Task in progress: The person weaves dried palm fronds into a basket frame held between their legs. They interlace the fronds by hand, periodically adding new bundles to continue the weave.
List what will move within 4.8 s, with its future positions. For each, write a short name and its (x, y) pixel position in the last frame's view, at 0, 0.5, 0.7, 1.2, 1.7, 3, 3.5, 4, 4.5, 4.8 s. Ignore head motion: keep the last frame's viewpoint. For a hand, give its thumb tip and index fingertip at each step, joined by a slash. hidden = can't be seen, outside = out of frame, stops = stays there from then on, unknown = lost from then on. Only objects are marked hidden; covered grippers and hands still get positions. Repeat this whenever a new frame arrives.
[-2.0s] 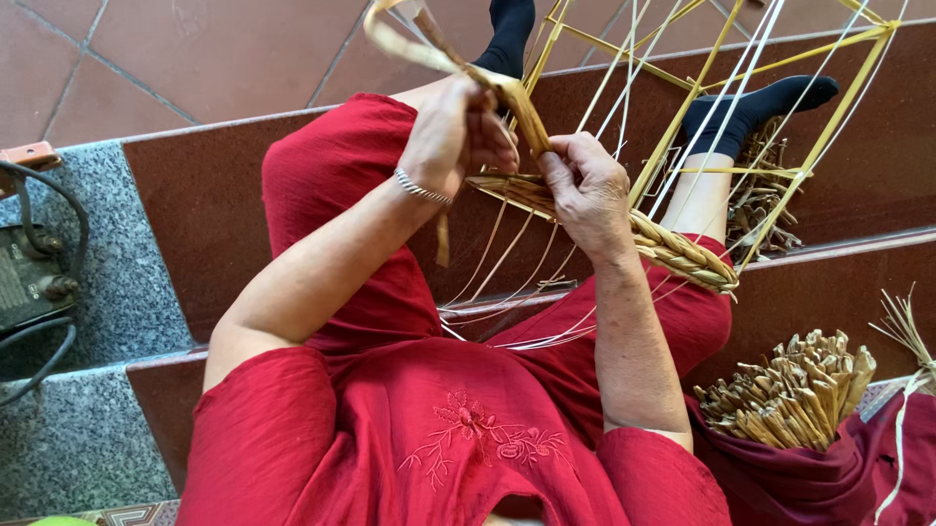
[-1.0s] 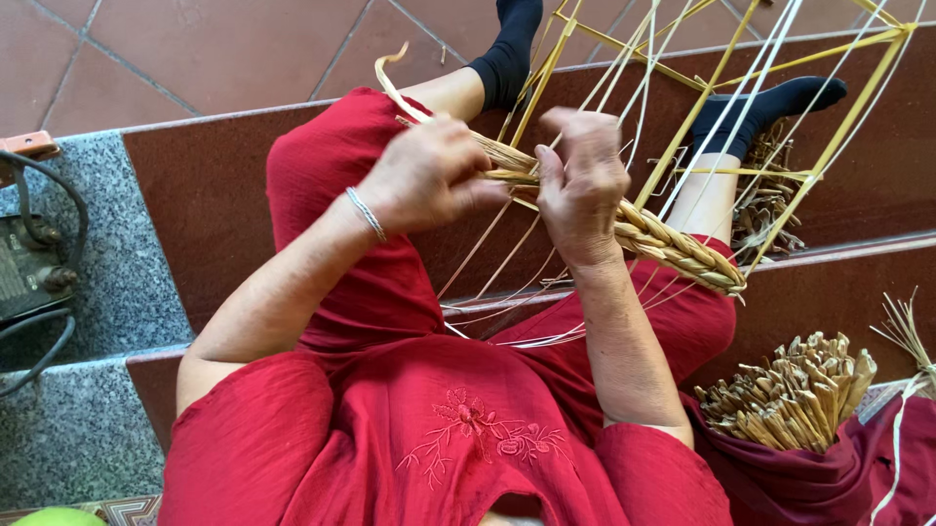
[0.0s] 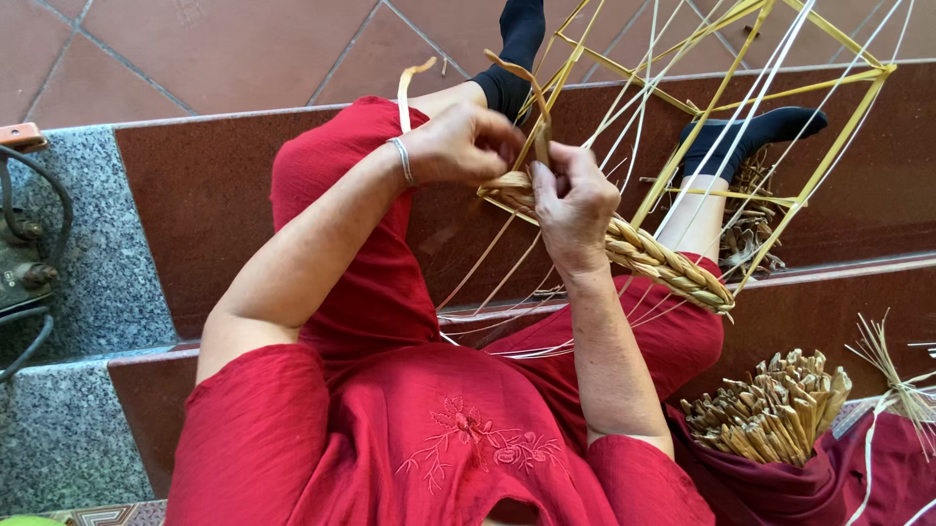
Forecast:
yellow basket frame with braided weave: (673, 146) (670, 150) (643, 168) (528, 104) (538, 70) (657, 147) (668, 146) (670, 149) (638, 173) (536, 111)
long dried palm frond: hidden hidden hidden hidden (744, 390) hidden (334, 119) (332, 127) (292, 142) hidden
left hand: (503, 162)/(519, 155) (494, 140)/(496, 137) (460, 119)/(459, 117) (384, 88)/(383, 76) (378, 84)/(376, 69) unknown
right hand: (535, 161)/(546, 147) (592, 176)/(582, 165) (735, 275)/(733, 267) (762, 431)/(770, 428) (730, 383)/(742, 390) (528, 172)/(529, 161) (531, 181)/(546, 150) (528, 174)/(536, 153) (520, 198)/(532, 180) (637, 377)/(643, 380)

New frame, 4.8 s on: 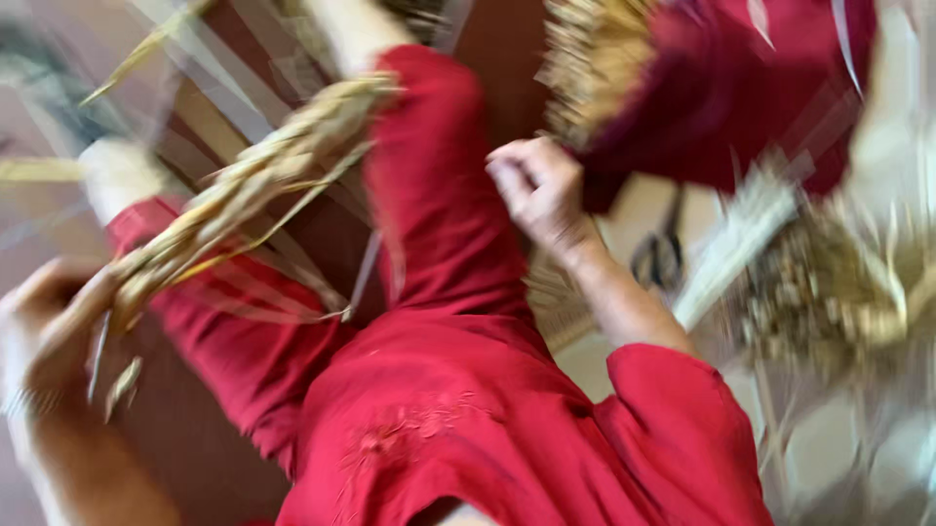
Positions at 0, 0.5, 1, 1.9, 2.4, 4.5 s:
yellow basket frame with braided weave: (190, 131) (142, 119) (132, 106) (171, 117) stops
tied bundle of thin pale strips: (724, 256) (686, 286) (784, 289) (377, 103) (318, 105) (316, 117)
single thin pale strip: hidden hidden hidden hidden outside (280, 209)
left hand: (106, 279)/(114, 288) (19, 273)/(27, 283) (71, 272)/(79, 280) (280, 22)/(267, 12) outside (6, 241)/(33, 236)
right hand: (503, 166)/(505, 164) (660, 297)/(691, 313) (793, 253)/(805, 258) (395, 60)/(386, 47) (366, 82)/(360, 65) (287, 204)/(298, 208)

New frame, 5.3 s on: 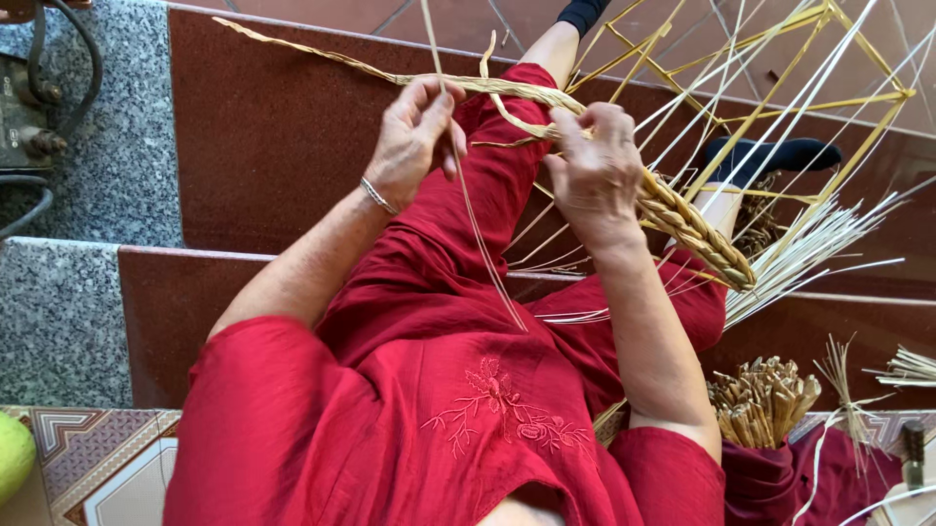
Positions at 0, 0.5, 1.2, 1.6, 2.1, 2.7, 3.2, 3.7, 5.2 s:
yellow basket frame with braided weave: (702, 146) (710, 143) (728, 138) (722, 132) (716, 148) (708, 155) (715, 146) (719, 138) (722, 130)
long dried palm frond: (380, 75) (380, 75) (380, 75) (380, 75) (380, 75) (380, 75) (428, 24) (570, 33) (635, 88)
single thin pale strip: (456, 161) (451, 172) (526, 273) (529, 269) (533, 250) stops
left hand: (446, 96)/(460, 98) (472, 186)/(476, 176) (576, 152)/(588, 135) (586, 163)/(582, 160) (557, 139)/(557, 150) (550, 133)/(547, 143) (571, 140)/(576, 123) (576, 114)/(578, 115) (580, 89)/(574, 77)
right hand: (553, 152)/(560, 117) (541, 139)/(539, 140) (614, 53)/(603, 24) (576, 83)/(571, 68) (577, 88)/(572, 77) (562, 85)/(563, 72) (574, 102)/(585, 87) (602, 104)/(611, 98) (628, 132)/(655, 128)

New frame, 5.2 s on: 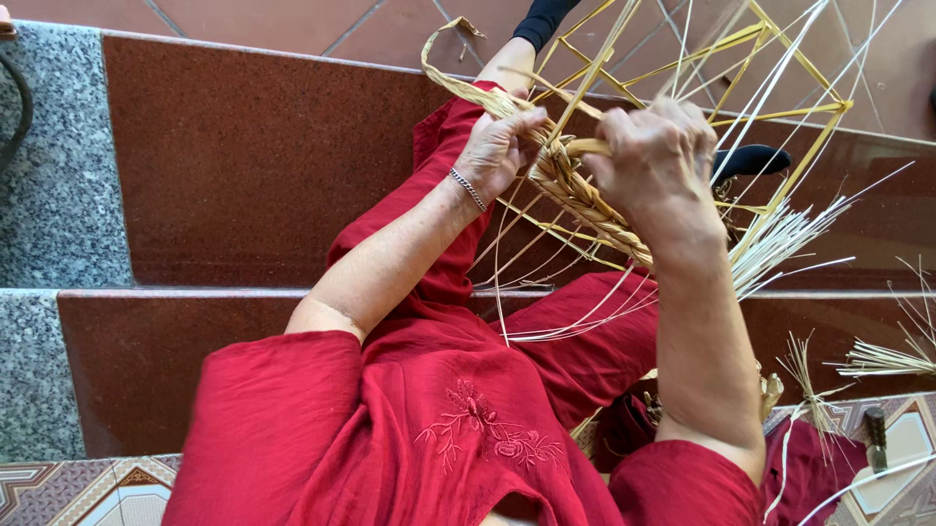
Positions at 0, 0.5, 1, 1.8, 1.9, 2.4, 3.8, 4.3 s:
yellow basket frame with braided weave: (673, 146) (673, 146) (676, 135) (665, 131) (671, 125) (665, 146) (659, 147) (667, 147)
long dried palm frond: (585, 110) (629, 153) (722, 215) stops
single thin pale strip: (497, 263) (497, 263) (497, 263) hidden hidden hidden (532, 131) hidden
left hand: (538, 105)/(532, 92) (532, 118)/(537, 129) (548, 133)/(538, 126) (513, 131)/(554, 54) (527, 123)/(593, 45) (552, 144)/(608, 78) (549, 132)/(553, 133) (499, 55)/(511, 49)
right hand: (585, 148)/(611, 144) (650, 211)/(683, 235) (607, 191)/(623, 156) (555, 141)/(559, 109) (557, 143)/(561, 112) (566, 157)/(571, 126) (579, 152)/(599, 112) (584, 147)/(595, 118)

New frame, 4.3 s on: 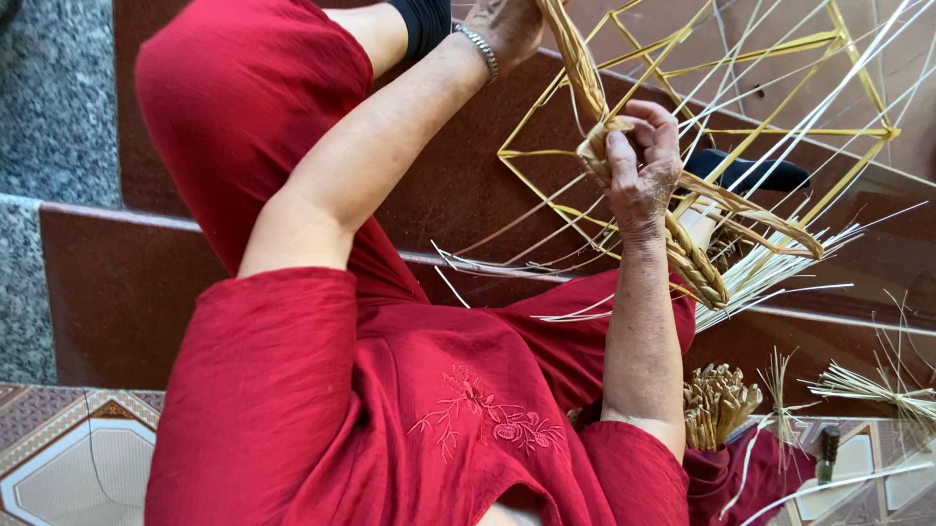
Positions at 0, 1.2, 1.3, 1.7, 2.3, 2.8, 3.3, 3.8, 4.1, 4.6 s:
yellow basket frame with braided weave: (702, 146) (710, 150) (713, 145) (710, 153) (703, 155) (684, 164) (667, 174) (662, 173) (667, 179) (670, 170)
long dried palm frond: hidden hidden hidden hidden hidden (799, 347) (704, 456) (680, 477) (673, 482) (708, 467)
left hand: (543, 23)/(555, 19) (554, 73)/(556, 53) (559, 54)/(560, 59) (610, 64)/(606, 71) (574, 87)/(575, 81) (548, 118)/(555, 126) (562, 93)/(566, 90) (551, 86)/(563, 78) (537, 121)/(569, 23) (565, 82)/(565, 66)
right hand: (617, 134)/(634, 106) (626, 144)/(632, 126) (636, 134)/(634, 122) (643, 115)/(627, 104) (704, 128)/(702, 109) (833, 469)/(842, 466) (670, 507)/(670, 507) (654, 490)/(658, 487) (647, 478)/(653, 474) (723, 388)/(733, 381)

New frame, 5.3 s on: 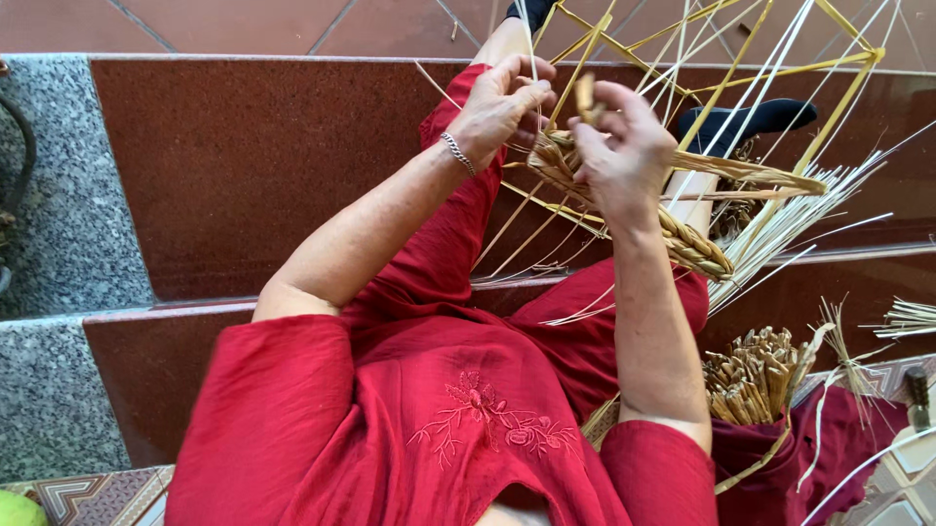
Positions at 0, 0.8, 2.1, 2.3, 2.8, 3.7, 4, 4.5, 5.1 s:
yellow basket frame with braided weave: (680, 131) (683, 129) (685, 129) (687, 127) (679, 137) (661, 159) stops
tied bundle of thin pale strips: (739, 266) (739, 266) (739, 266) (739, 266) (739, 266) (739, 266) (739, 266) (739, 266) (648, 327)
single thin pale strip: (529, 58) (531, 92) (428, 152) (429, 151) (364, 168) (256, 218) (431, 183) (610, 303) (603, 291)
left hand: (543, 83)/(549, 74) (550, 107)/(564, 115) (522, 93)/(505, 61) (521, 88)/(511, 54) (467, 174)/(456, 141) (121, 41)/(141, 127) outside/(436, 48) (644, 289)/(645, 294) (634, 266)/(629, 274)
right hand: (577, 124)/(593, 86) (632, 132)/(645, 132) (563, 109)/(569, 105) (562, 109)/(571, 103) (547, 132)/(555, 131) (424, 200)/(437, 157) (422, 252)/(406, 198) (584, 330)/(589, 309) (550, 355)/(547, 354)

